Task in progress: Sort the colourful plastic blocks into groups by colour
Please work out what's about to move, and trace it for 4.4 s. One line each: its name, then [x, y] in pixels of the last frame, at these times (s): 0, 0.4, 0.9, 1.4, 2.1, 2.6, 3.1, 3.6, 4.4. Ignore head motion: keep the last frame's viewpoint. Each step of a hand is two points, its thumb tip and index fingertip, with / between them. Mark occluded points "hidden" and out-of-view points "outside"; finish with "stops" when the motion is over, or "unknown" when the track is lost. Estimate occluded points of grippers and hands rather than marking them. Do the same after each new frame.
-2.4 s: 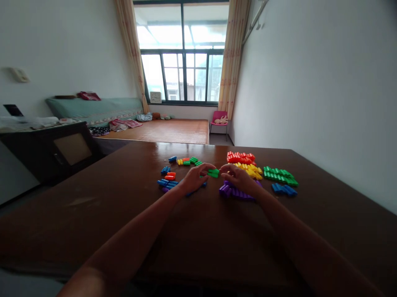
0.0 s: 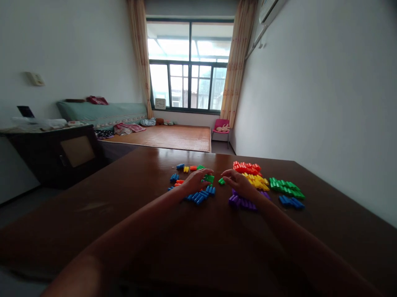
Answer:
green plastic block: [209, 178] [240, 168] [287, 185] hidden hidden hidden hidden hidden hidden
green plastic block: [200, 168] [200, 168] [200, 168] [200, 168] [200, 168] [198, 172] [214, 177] [275, 166] [289, 184]
left hand: [210, 184]/[214, 174] [198, 176]/[202, 168] [173, 172]/[176, 169] [192, 173]/[196, 171] [198, 173]/[200, 169] [197, 176]/[198, 170] [212, 181]/[209, 179] [201, 174]/[202, 173] [205, 177]/[209, 177]
right hand: [226, 179]/[225, 177] [242, 171]/[247, 171] [288, 185]/[291, 189] [276, 178]/[276, 178] [267, 177]/[267, 176] [267, 180]/[266, 178] [224, 181]/[221, 175] [275, 169]/[274, 168] [293, 179]/[294, 178]

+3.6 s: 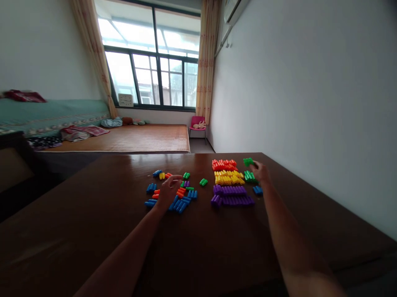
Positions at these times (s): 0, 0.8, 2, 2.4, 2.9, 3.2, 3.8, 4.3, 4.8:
green plastic block: [248, 162] [260, 176] hidden hidden hidden hidden hidden hidden hidden
green plastic block: [203, 182] [203, 182] [204, 190] [252, 166] hidden hidden hidden hidden hidden
green plastic block: [187, 176] [187, 176] [187, 176] [187, 176] [187, 176] [187, 176] [214, 161] [277, 180] [273, 183]
left hand: [182, 181]/[182, 179] [186, 183]/[190, 182] [206, 191]/[204, 190] [162, 178]/[162, 175] [149, 184]/[151, 183] [148, 189]/[152, 187] stops
right hand: [248, 165]/[247, 163] [262, 171]/[263, 170] [207, 193]/[202, 189] [250, 164]/[251, 162] [236, 166]/[236, 165] [192, 177]/[186, 176] [213, 167]/[215, 165] [274, 182]/[276, 183] [276, 178]/[277, 178]

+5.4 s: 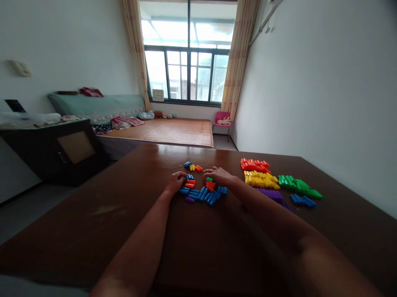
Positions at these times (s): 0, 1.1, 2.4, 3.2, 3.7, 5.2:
small green plastic block: [219, 182] [219, 182] [230, 169] [314, 188] hidden hidden
blue plastic block: [212, 199] [212, 199] [212, 199] [212, 199] [212, 199] [325, 202]

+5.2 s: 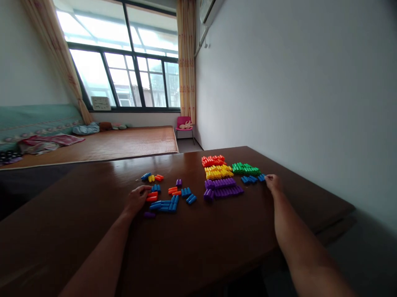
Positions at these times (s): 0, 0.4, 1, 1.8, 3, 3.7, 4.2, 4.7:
blue plastic block: [262, 177] [257, 179] [253, 188] hidden hidden hidden hidden hidden
blue plastic block: [165, 205] [165, 205] [170, 205] [258, 175] hidden hidden hidden hidden
blue plastic block: [174, 202] [174, 202] [174, 202] [174, 202] [168, 205] [176, 193] [260, 177] hidden
blue plastic block: hidden hidden hidden hidden hidden hidden [152, 188] [165, 187]
left hand: [148, 191]/[151, 189] [147, 191]/[151, 189] [150, 196]/[155, 193] [148, 194]/[154, 193] [149, 196]/[155, 194] [156, 190]/[158, 186] [151, 188]/[149, 185] [158, 190]/[158, 185]
right hand: [264, 174]/[264, 176] [264, 177]/[264, 179] [168, 212]/[164, 204] [259, 174]/[259, 174] [171, 207]/[175, 199] [181, 191]/[183, 187] [261, 172]/[264, 174] [251, 170]/[250, 169]

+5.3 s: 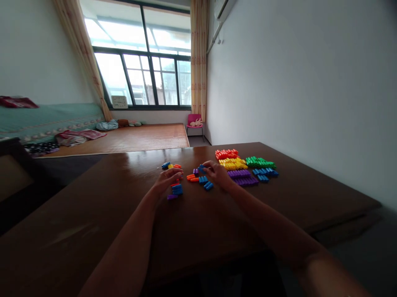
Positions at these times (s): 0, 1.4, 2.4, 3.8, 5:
blue plastic block: [177, 190] [177, 190] [190, 198] hidden hidden
blue plastic block: [208, 186] [208, 186] [208, 186] [208, 186] [282, 176]
left hand: [182, 175]/[182, 173] [172, 176]/[174, 177] [174, 178]/[176, 179] [174, 175]/[173, 183] [174, 176]/[173, 182]
right hand: [206, 168]/[204, 166] [188, 188]/[182, 185] [195, 190]/[195, 192] [238, 170]/[238, 167] [284, 174]/[289, 177]

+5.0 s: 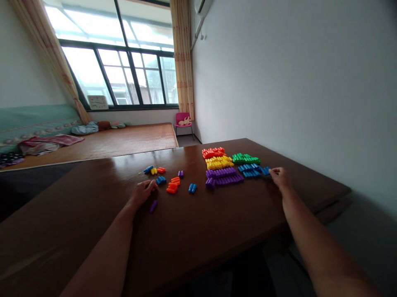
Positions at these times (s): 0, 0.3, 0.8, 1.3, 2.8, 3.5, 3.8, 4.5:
blue plastic block: [192, 188] [192, 188] [190, 190] [237, 161] hidden hidden hidden hidden
blue plastic block: [161, 181] [161, 181] [161, 181] [161, 181] [160, 181] [261, 171] [259, 171] hidden
left hand: [156, 182]/[156, 188] [156, 182]/[156, 189] [157, 183]/[157, 189] [157, 182]/[157, 189] [148, 177]/[152, 187] [152, 179]/[153, 189] [151, 179]/[154, 189] [132, 177]/[143, 184]
right hand: [268, 170]/[272, 172] [267, 168]/[269, 170] [193, 192]/[186, 191] [230, 164]/[230, 160] [159, 182]/[160, 177] [264, 169]/[266, 171] [262, 166]/[264, 167] [151, 175]/[147, 169]

